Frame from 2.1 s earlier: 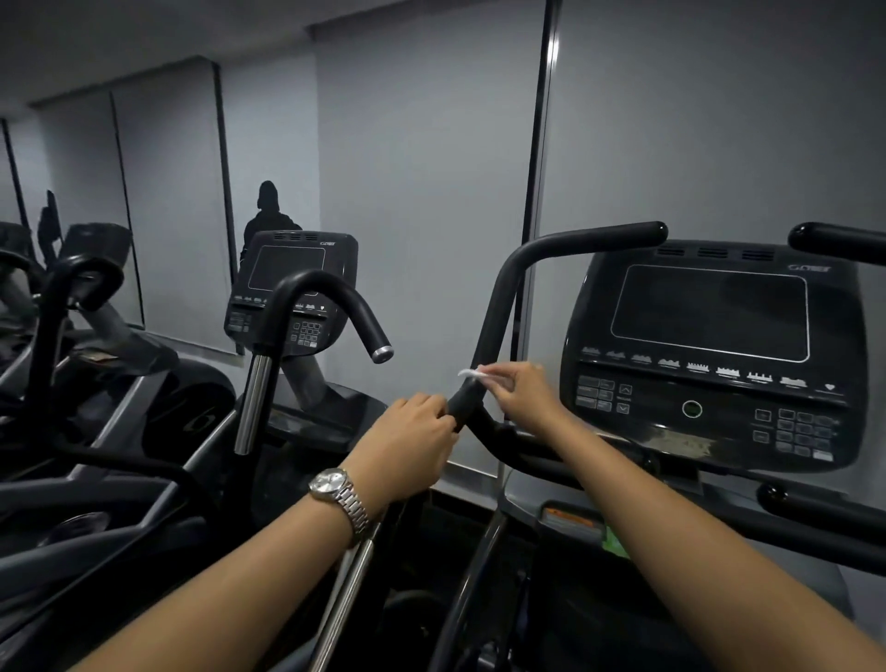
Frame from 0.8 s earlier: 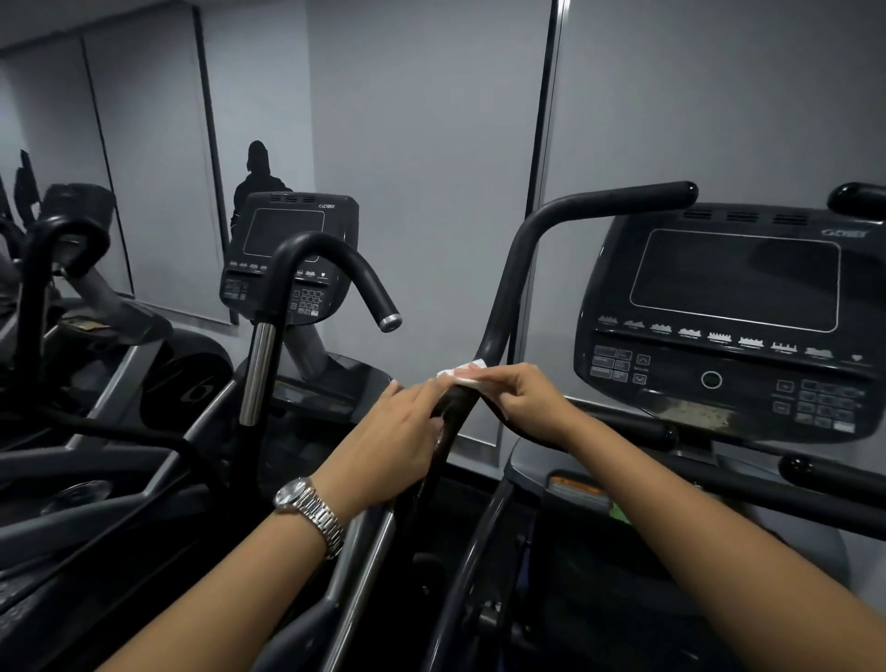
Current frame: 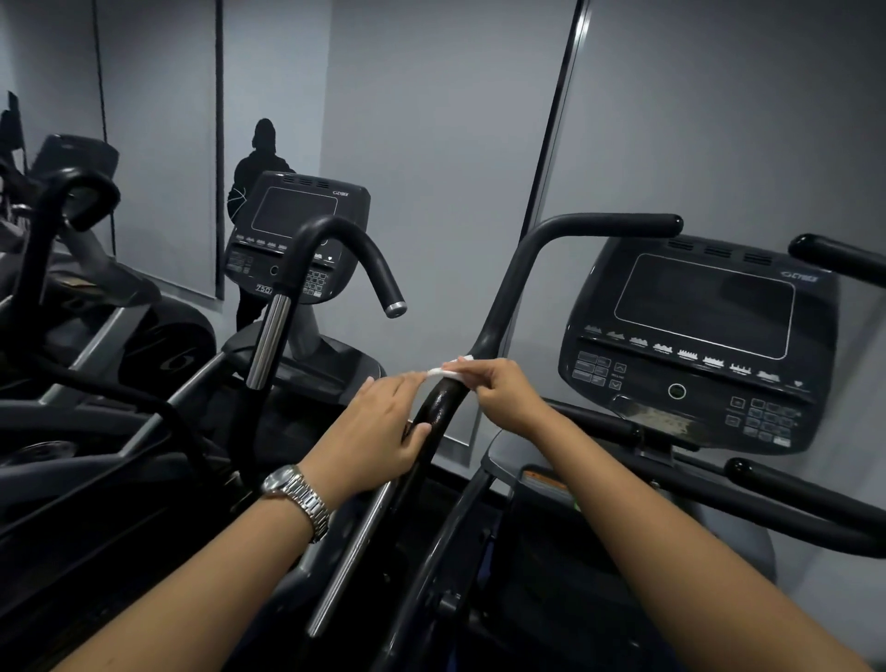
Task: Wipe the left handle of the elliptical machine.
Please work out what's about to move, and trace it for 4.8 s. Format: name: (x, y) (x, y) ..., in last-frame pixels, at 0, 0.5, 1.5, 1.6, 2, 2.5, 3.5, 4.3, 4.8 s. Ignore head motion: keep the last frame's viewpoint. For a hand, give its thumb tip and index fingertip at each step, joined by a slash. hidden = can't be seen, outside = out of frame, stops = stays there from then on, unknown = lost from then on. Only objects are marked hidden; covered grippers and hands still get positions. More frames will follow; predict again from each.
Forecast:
white wet wipe: (450, 369) (441, 381) (437, 389) (423, 413) (425, 425) (432, 401) (424, 405) (454, 384) (447, 368)
left hand: (430, 422)/(431, 369) (419, 453)/(410, 391) (405, 472)/(387, 417) (405, 470)/(386, 418) (383, 513)/(373, 463) (392, 558)/(384, 504) (394, 556)/(381, 500) (384, 531)/(382, 517) (363, 532)/(381, 509)
right hand: (481, 391)/(440, 371) (463, 407)/(427, 385) (455, 422)/(419, 399) (449, 449)/(407, 425) (463, 469)/(412, 444) (453, 443)/(413, 408) (447, 451)/(407, 417) (453, 408)/(445, 381) (475, 397)/(434, 378)

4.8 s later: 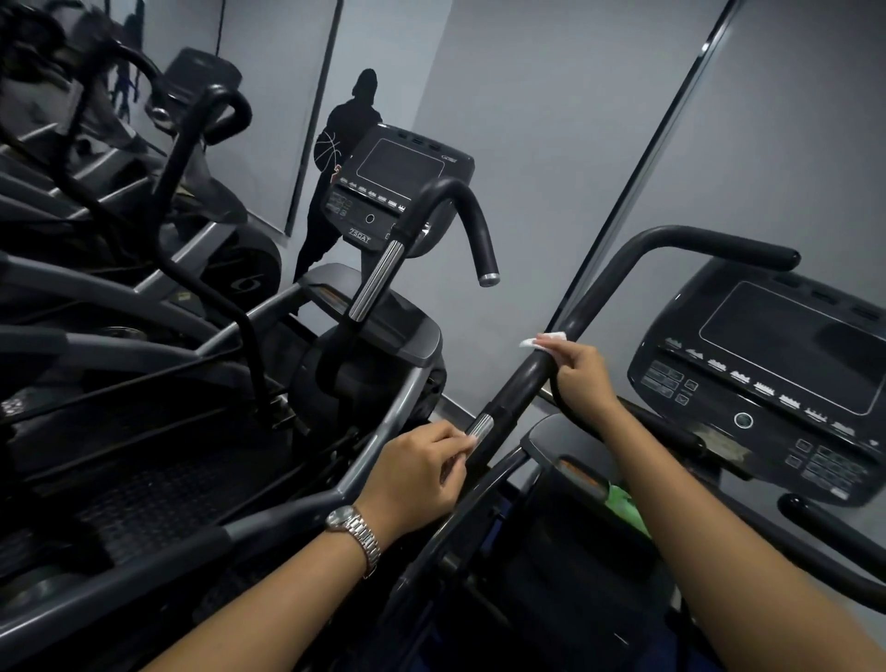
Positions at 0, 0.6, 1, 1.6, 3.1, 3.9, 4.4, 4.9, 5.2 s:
white wet wipe: (544, 341) (486, 411) (467, 429) (480, 417) (477, 454) (461, 446) (414, 504) (440, 494) (425, 517)
left hand: (464, 457)/(477, 443) (445, 486)/(442, 434) (436, 494)/(430, 437) (440, 498)/(433, 446) (377, 597)/(363, 528) (380, 596)/(369, 528) (378, 596)/(365, 539) (377, 593)/(365, 535) (376, 594)/(361, 532)
right hand: (564, 373)/(530, 347) (515, 461)/(461, 421) (505, 484)/(451, 455) (504, 474)/(454, 436) (501, 519)/(466, 457) (489, 509)/(439, 457) (454, 562)/(393, 530) (464, 569)/(418, 502) (408, 583)/(412, 513)

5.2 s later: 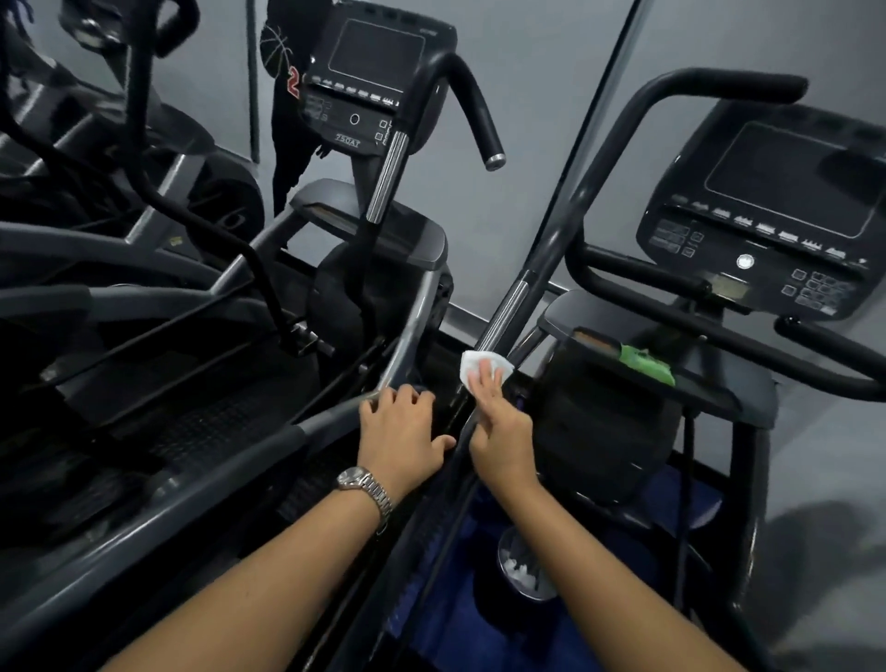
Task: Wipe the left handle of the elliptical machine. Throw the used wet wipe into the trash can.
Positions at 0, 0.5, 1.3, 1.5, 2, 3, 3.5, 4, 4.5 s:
white wet wipe: (485, 369) (492, 353) (470, 371) (462, 390) (455, 424) (433, 410) (438, 418) (450, 411) (431, 437)
left hand: (456, 430)/(432, 391) (456, 432)/(416, 382) (455, 436)/(402, 370) (445, 443)/(397, 375) (445, 395)/(449, 421) (432, 399)/(416, 383) (437, 410)/(445, 408) (456, 422)/(454, 402) (444, 458)/(446, 442)
right hand: (480, 418)/(473, 368) (486, 405)/(483, 356) (498, 424)/(452, 382) (489, 443)/(444, 395) (460, 436)/(447, 401) (477, 331)/(498, 291) stops

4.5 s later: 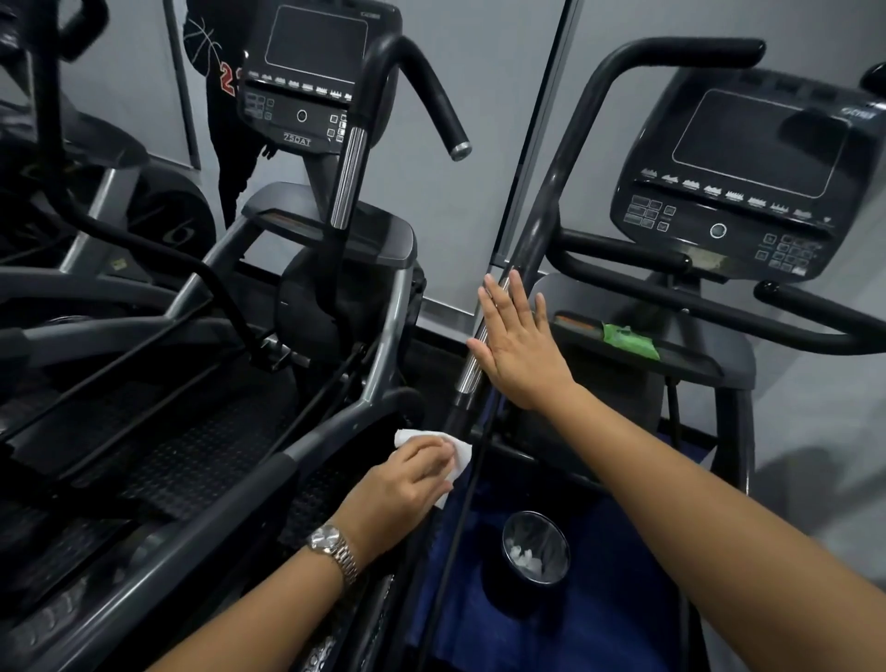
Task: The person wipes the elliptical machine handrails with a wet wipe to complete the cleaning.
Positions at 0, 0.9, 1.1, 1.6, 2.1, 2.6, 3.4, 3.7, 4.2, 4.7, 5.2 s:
white wet wipe: (436, 457) (433, 453) (434, 457) (439, 446) (422, 507) (423, 511) (439, 502) (423, 519) (401, 530) (401, 538) (399, 548)
left hand: (453, 479)/(452, 460) (447, 502)/(450, 496) (441, 494)/(444, 488) (443, 489)/(452, 470) (439, 542)/(429, 544) (424, 545)/(413, 556) (436, 504)/(423, 505) (429, 519)/(415, 518) (411, 526)/(392, 531) (404, 533)/(386, 541) (402, 546)/(390, 545)
right hand: (472, 337)/(485, 288) (470, 341)/(484, 294) (470, 339)/(486, 294) (466, 393)/(464, 353) (467, 395)/(462, 351) (467, 396)/(463, 352) (467, 395)/(462, 352) (466, 394)/(462, 349) (442, 435)/(435, 390) (436, 437)/(429, 389) (434, 435)/(429, 387)

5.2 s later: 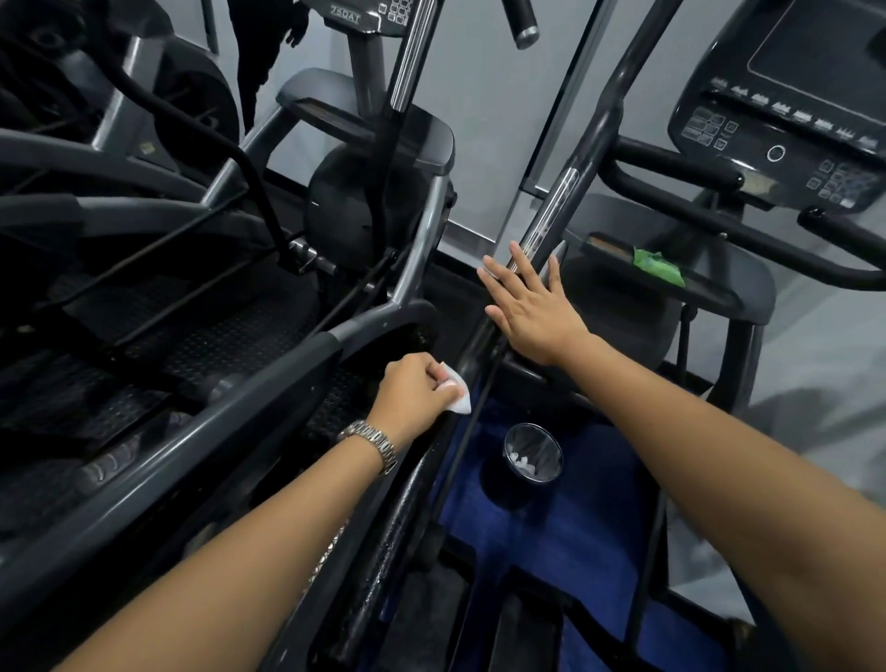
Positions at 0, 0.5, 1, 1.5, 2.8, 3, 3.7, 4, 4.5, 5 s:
white wet wipe: (454, 389) (471, 395) (460, 386) (471, 380) (443, 422) (437, 424) (432, 414) (429, 409) (435, 424) (406, 470)
left hand: (457, 388)/(446, 388) (466, 395)/(462, 392) (467, 402)/(462, 416) (474, 432)/(454, 428) (462, 447)/(422, 395) (470, 450)/(415, 391) (427, 453)/(389, 402) (426, 450)/(391, 404) (425, 453)/(382, 400) (385, 411)/(446, 393)
right hand: (488, 305)/(484, 266) (489, 305)/(484, 268) (488, 308)/(485, 271) (487, 311)/(486, 274) (480, 395)/(467, 389) (458, 431)/(441, 426) (454, 419)/(420, 421) (452, 427)/(420, 419) (439, 438)/(436, 433) (430, 497)/(416, 490)

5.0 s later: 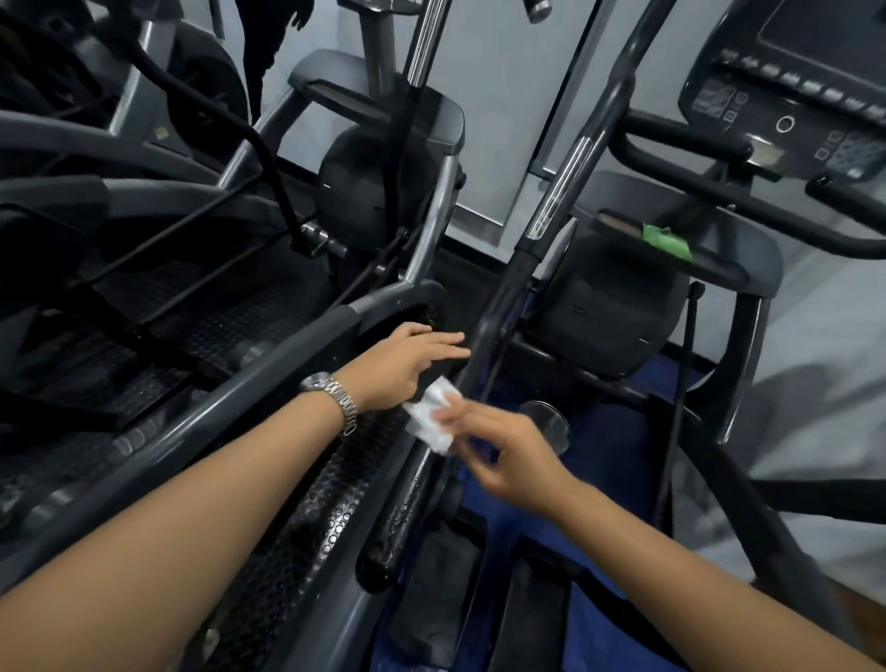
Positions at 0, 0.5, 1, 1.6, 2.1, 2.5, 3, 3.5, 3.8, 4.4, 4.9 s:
white wet wipe: (435, 414) (423, 434) (412, 446) (435, 430) (437, 454) (420, 455) (402, 477) (398, 495) (389, 522) (377, 540) (429, 469)
left hand: (412, 365)/(468, 349) (414, 369)/(469, 350) (413, 367)/(468, 351) (420, 371)/(472, 358) (420, 369)/(470, 359) (453, 384)/(471, 355) (448, 382)/(469, 353) (451, 379)/(471, 355) stops
right hand: (457, 437)/(444, 432) (460, 449)/(432, 429) (439, 461)/(409, 452) (456, 456)/(444, 429) (449, 487)/(445, 451) (444, 463)/(426, 451) (418, 486)/(396, 472) (414, 512)/(404, 490) (413, 533)/(401, 515) (398, 557)/(387, 530) (423, 487)/(433, 456)

